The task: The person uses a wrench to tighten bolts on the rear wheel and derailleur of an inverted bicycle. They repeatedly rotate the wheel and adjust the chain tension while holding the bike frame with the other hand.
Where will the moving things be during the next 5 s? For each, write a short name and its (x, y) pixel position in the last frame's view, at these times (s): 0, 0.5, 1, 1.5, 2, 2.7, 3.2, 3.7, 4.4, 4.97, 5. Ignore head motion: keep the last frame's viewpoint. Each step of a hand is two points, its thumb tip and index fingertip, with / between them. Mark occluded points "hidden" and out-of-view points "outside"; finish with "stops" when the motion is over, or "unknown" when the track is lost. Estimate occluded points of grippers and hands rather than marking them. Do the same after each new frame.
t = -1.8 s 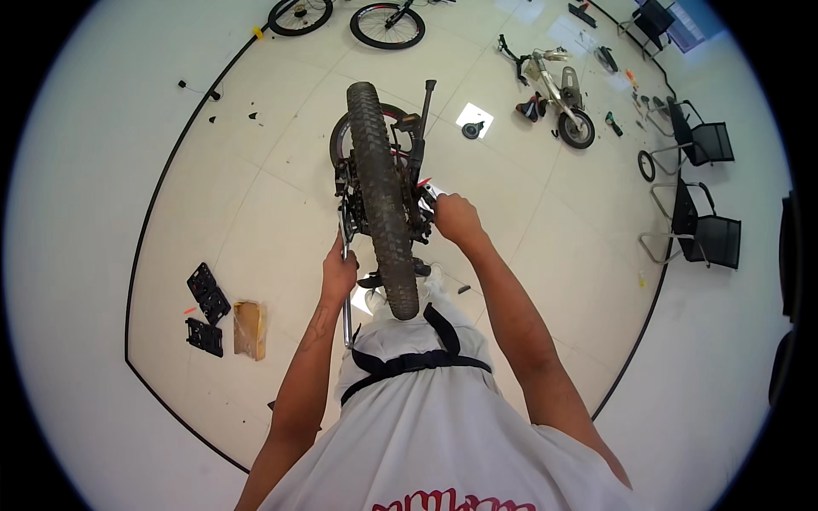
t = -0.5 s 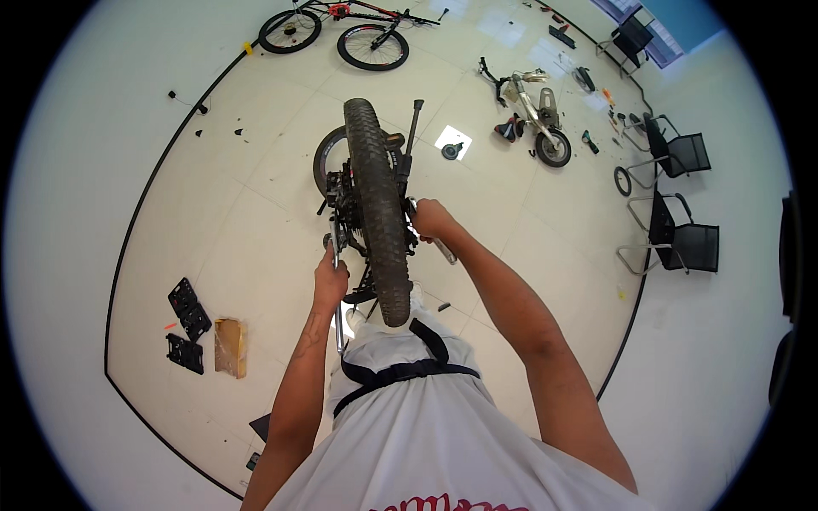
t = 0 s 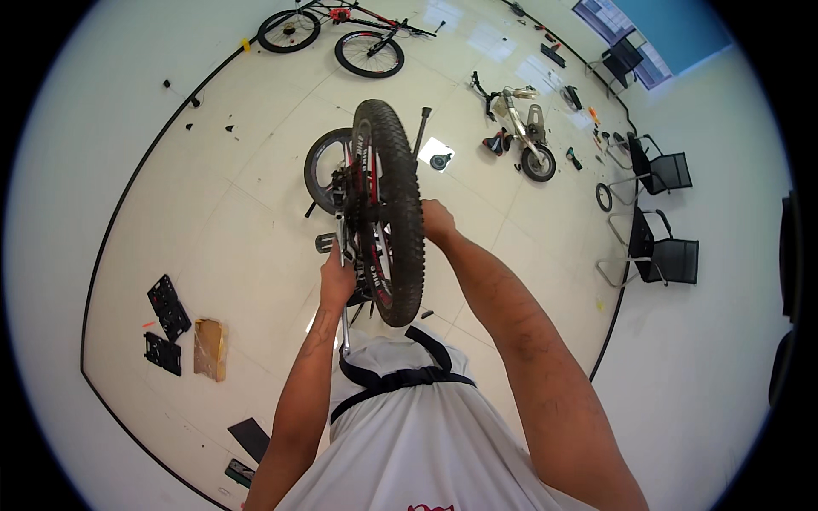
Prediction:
silver adjustable wrench: (344, 275) (344, 266) (342, 276) (336, 276) (337, 272) (337, 275) (342, 279) (345, 276) (348, 277) (356, 261) (356, 261)
right hand: (419, 215)/(416, 216) (405, 214)/(415, 212) (413, 220)/(418, 225) (421, 227)/(420, 228) (423, 226)/(421, 229) (420, 234)/(420, 233) (421, 233)/(421, 233) (421, 224)/(427, 231) (421, 227)/(427, 235) (431, 237)/(436, 242) (432, 238)/(436, 242)

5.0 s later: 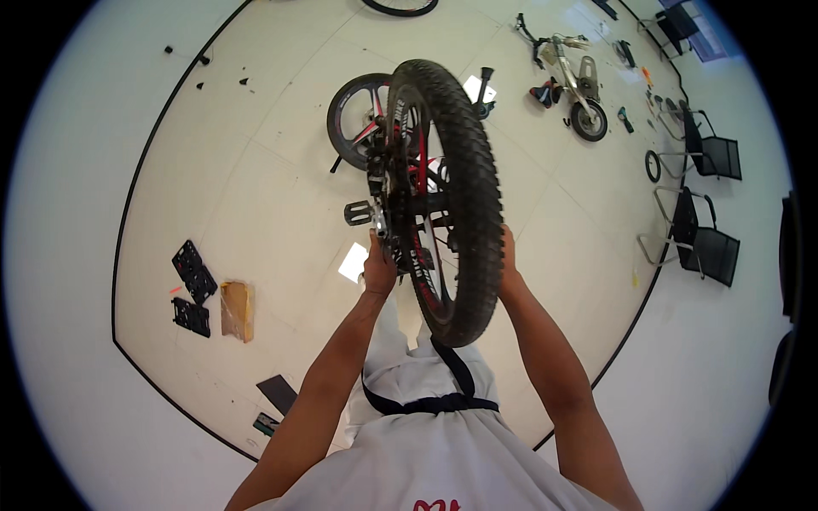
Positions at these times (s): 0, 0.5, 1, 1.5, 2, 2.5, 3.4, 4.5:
silver adjustable wrench: (382, 243) (387, 244) (386, 253) (368, 317) (360, 343) (357, 356) (356, 366) (341, 265)
silver adjustable wrench: hidden hidden hidden (463, 217) (469, 214) (488, 219) (486, 213) (466, 202)
left hand: (385, 247)/(368, 228) (389, 253)/(393, 248) (386, 253)/(396, 273) (360, 259)/(375, 273) (346, 275)/(361, 272) (331, 276)/(340, 271) (331, 261)/(346, 286) (331, 260)/(349, 285)
right hand: (472, 228)/(477, 230) (471, 233)/(475, 230) (473, 230)/(478, 229) (458, 219)/(465, 223) (462, 215)/(468, 219) (469, 211)/(474, 219) (463, 203)/(471, 219) (449, 206)/(469, 219)

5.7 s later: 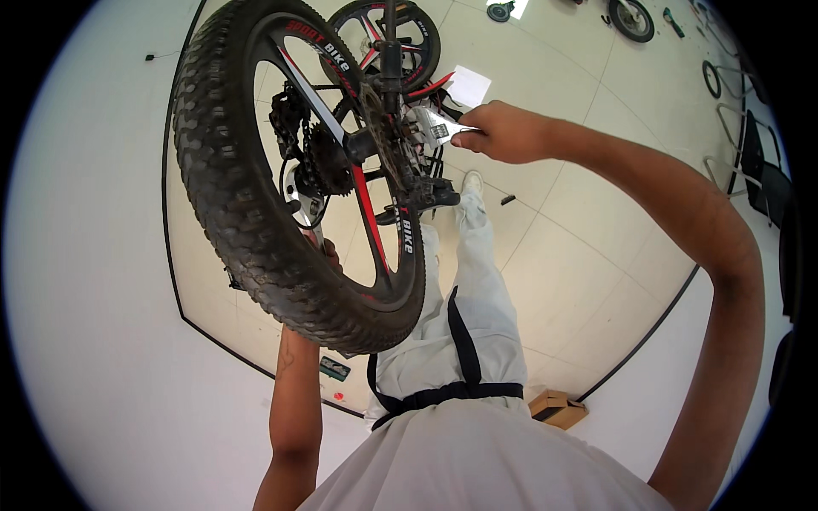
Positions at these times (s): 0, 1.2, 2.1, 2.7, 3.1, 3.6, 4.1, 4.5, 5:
silver adjustable wrench: (465, 130) (446, 96) (482, 138) (461, 179) (431, 120) (416, 73) (477, 183) (432, 138) (447, 104)
right hand: (447, 138)/(467, 138) (445, 105)/(458, 101) (456, 139)/(473, 152) (446, 171)/(446, 181) (441, 138)/(439, 140) (424, 93)/(420, 97) (467, 187)/(462, 164) (431, 146)/(419, 129) (451, 117)/(455, 107)

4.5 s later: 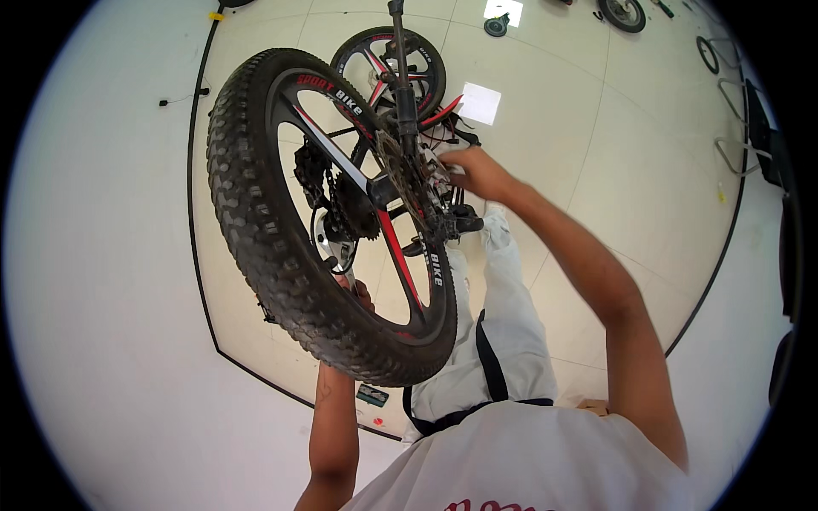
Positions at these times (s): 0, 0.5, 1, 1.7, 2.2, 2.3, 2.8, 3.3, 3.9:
silver adjustable wrench: (450, 171) (461, 137) (474, 171) (484, 179) stops
right hand: (450, 179)/(437, 163) (466, 149)/(469, 138) (463, 172)/(489, 188) (461, 173)/(481, 192) (459, 175)/(479, 199) (459, 176)/(479, 201) (452, 171)/(476, 201) (450, 177)/(474, 200) (447, 169)/(471, 198)

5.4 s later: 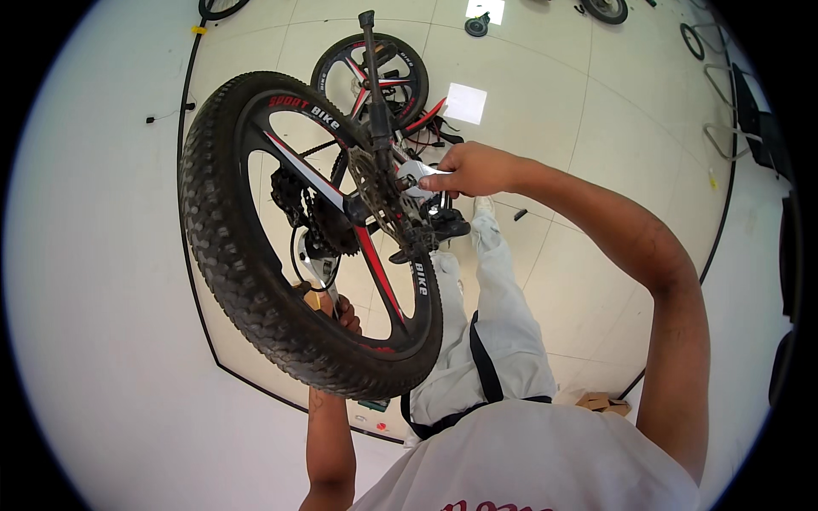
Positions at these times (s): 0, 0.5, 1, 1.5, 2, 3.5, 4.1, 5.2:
silver adjustable wrench: (331, 293) (331, 291) (331, 292) (331, 292) (330, 292) (330, 294) (335, 278) (361, 348)
silver adjustable wrench: (445, 179) (445, 181) (445, 179) (443, 178) (443, 176) (453, 131) (459, 180) (433, 118)
left hand: (320, 289)/(343, 310) (320, 288)/(342, 311) (320, 289)/(342, 310) (318, 289)/(341, 310) (320, 288)/(340, 311) (320, 289)/(340, 310) (321, 283)/(340, 300) (327, 297)/(335, 285)
right hand: (422, 185)/(456, 197) (429, 183)/(456, 199) (426, 184)/(455, 199) (422, 184)/(457, 198) (428, 184)/(456, 199) (445, 154)/(437, 138) (455, 190)/(455, 178) (426, 143)/(412, 134)

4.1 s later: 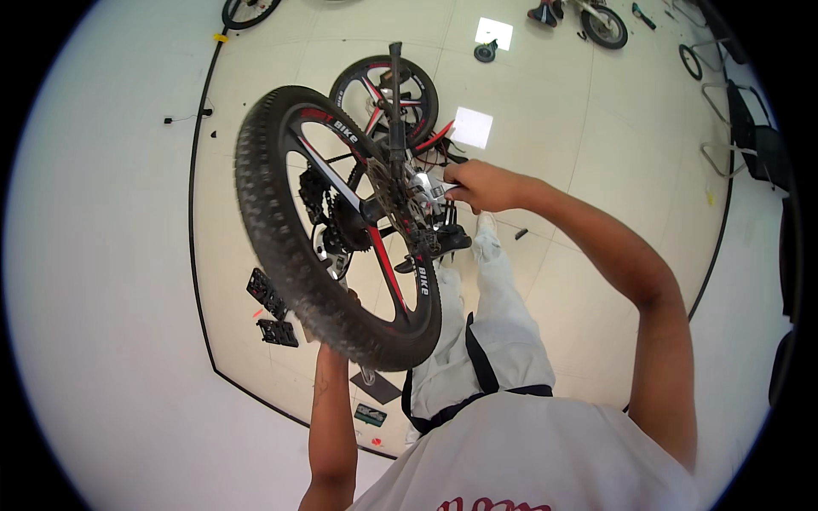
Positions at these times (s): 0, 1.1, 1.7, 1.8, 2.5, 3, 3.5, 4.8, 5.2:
silver adjustable wrench: (343, 281) (365, 345) (366, 340) (366, 341) (369, 340) stops
silver adjustable wrench: (454, 190) (432, 137) (439, 179) (438, 179) (426, 139) (429, 186) (418, 163) (414, 161) (415, 141)
left hand: (329, 285)/(347, 302) (335, 296)/(343, 286) (349, 278)/(354, 272) (350, 278)/(354, 272) (355, 278)/(359, 274) (356, 276)/(360, 273) (351, 284)/(356, 280) (353, 285)/(358, 282) (354, 275)/(360, 272)
right hand: (451, 199)/(451, 189) (425, 158)/(414, 151) (445, 188)/(431, 179) (445, 188)/(432, 179) (423, 161)/(417, 159) (455, 204)/(437, 187) (430, 165)/(415, 162) (418, 157)/(413, 156) (406, 158)/(412, 156)

